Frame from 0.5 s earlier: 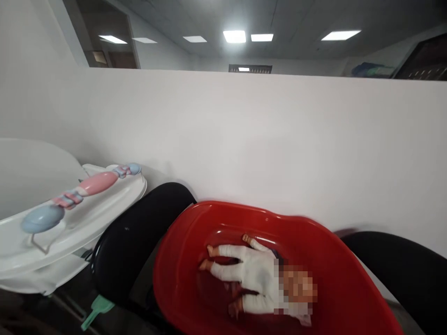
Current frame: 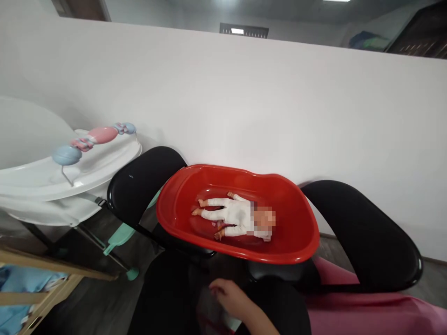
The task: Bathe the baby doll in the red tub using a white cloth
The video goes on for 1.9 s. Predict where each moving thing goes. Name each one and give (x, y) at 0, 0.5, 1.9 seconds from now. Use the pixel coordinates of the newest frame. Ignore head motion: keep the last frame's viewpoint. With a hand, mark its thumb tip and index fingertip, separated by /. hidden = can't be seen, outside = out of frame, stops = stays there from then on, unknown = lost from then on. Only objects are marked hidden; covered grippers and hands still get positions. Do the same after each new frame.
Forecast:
baby doll in white onesie: (237, 214) (237, 214) (235, 230)
right hand: (217, 290)/(207, 289) (250, 259)/(241, 250) (249, 269)/(253, 248)

